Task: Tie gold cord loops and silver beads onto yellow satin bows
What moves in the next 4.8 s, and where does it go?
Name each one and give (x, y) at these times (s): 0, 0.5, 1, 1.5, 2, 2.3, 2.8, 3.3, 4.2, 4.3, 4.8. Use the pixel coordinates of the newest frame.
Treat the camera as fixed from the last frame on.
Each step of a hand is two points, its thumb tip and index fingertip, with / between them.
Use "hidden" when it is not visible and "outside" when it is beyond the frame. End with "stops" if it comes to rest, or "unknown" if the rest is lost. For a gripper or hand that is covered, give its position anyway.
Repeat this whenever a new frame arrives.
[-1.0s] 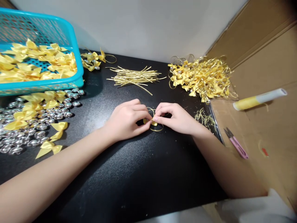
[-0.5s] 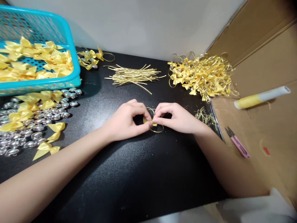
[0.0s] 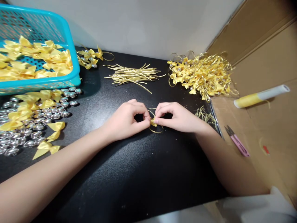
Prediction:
left hand: (151, 120)/(148, 124) (151, 121)/(148, 126) (155, 120)/(153, 121) (158, 116)/(155, 117) (153, 112)/(149, 115) (152, 109)/(148, 111) (152, 110)/(149, 111) (152, 110)/(149, 111) (149, 122)/(149, 126) (149, 121)/(149, 127) (148, 123)/(147, 128)

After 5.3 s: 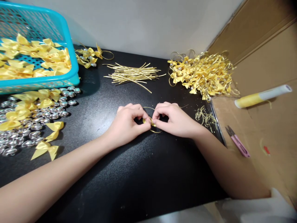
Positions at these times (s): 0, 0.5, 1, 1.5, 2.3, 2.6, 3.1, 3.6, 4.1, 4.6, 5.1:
right hand: (154, 121)/(154, 125) (155, 120)/(155, 125) (154, 122)/(153, 125) (156, 125)/(156, 128) (157, 124)/(157, 128) (156, 125)/(156, 129) (158, 127)/(156, 129) (158, 124)/(158, 128) (158, 124)/(157, 127) (159, 123)/(158, 127) (157, 124)/(156, 127)

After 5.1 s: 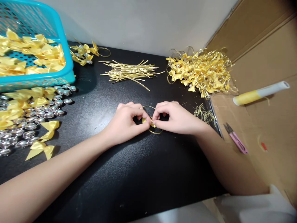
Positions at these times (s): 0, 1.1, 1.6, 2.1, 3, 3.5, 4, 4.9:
yellow satin bow with gold cord and silver bead: (151, 122) (151, 123) (151, 123) (151, 125) (148, 123) (149, 124) (148, 123) (144, 120)
left hand: (150, 122)/(149, 126) (149, 122)/(148, 126) (149, 122)/(146, 126) (148, 123)/(146, 127) (148, 122)/(145, 126) (147, 123)/(145, 126) (142, 115)/(139, 122) (140, 111)/(139, 111)
right hand: (155, 122)/(154, 125) (155, 120)/(154, 123) (157, 121)/(155, 124) (154, 125)/(156, 129) (151, 122)/(154, 125) (155, 124)/(157, 127) (150, 117)/(143, 117) (147, 113)/(144, 110)

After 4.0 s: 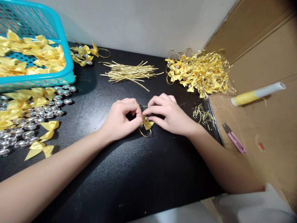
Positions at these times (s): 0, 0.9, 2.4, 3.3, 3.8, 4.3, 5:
yellow satin bow with gold cord and silver bead: (147, 123) (143, 120) (143, 119) (144, 120) (144, 119) stops
left hand: (142, 115)/(139, 122) (139, 111)/(138, 111) (145, 116)/(145, 108) (144, 120)/(147, 105) (145, 118)/(147, 108) (142, 118)/(145, 104) (142, 115)/(145, 107)
right hand: (149, 117)/(143, 117) (147, 113)/(144, 110) (149, 113)/(149, 114) (149, 114)/(149, 116) (153, 112)/(153, 113) (155, 110)/(154, 111) (155, 109)/(155, 111)

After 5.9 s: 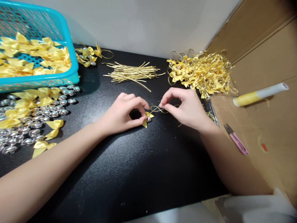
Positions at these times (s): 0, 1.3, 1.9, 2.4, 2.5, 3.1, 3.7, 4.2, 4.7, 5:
yellow satin bow with gold cord and silver bead: (148, 118) (146, 120) (146, 122) (146, 122) (146, 122) (145, 119) (146, 111) (146, 115) stops
left hand: (147, 117)/(147, 112) (144, 118)/(141, 115) (146, 117)/(141, 114) (146, 117)/(143, 116) (146, 119)/(144, 117) (143, 114)/(141, 112) (145, 118)/(148, 106) (145, 113)/(146, 115) (149, 116)/(147, 117) (150, 116)/(147, 118)
right hand: (164, 105)/(162, 108) (173, 103)/(170, 103) (148, 119)/(146, 117) (149, 118)/(149, 119) (149, 118)/(150, 119) (151, 117)/(150, 118) (152, 114)/(153, 113) (153, 115)/(152, 116) (150, 116)/(153, 116) (149, 115)/(153, 115)

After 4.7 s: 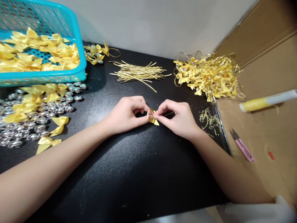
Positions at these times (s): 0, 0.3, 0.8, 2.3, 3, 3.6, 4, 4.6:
left hand: (154, 117)/(152, 118) (155, 117)/(151, 119) (152, 119)/(148, 117) (153, 118)/(151, 120) (155, 120)/(150, 121) (155, 120)/(151, 121) (155, 118)/(150, 120) (150, 122)/(144, 118)
right hand: (155, 116)/(158, 117) (154, 116)/(159, 116) (158, 116)/(157, 110) (156, 116)/(158, 115) (162, 116)/(163, 122) (162, 115)/(161, 118) (163, 113)/(160, 115) (241, 151)/(238, 142)

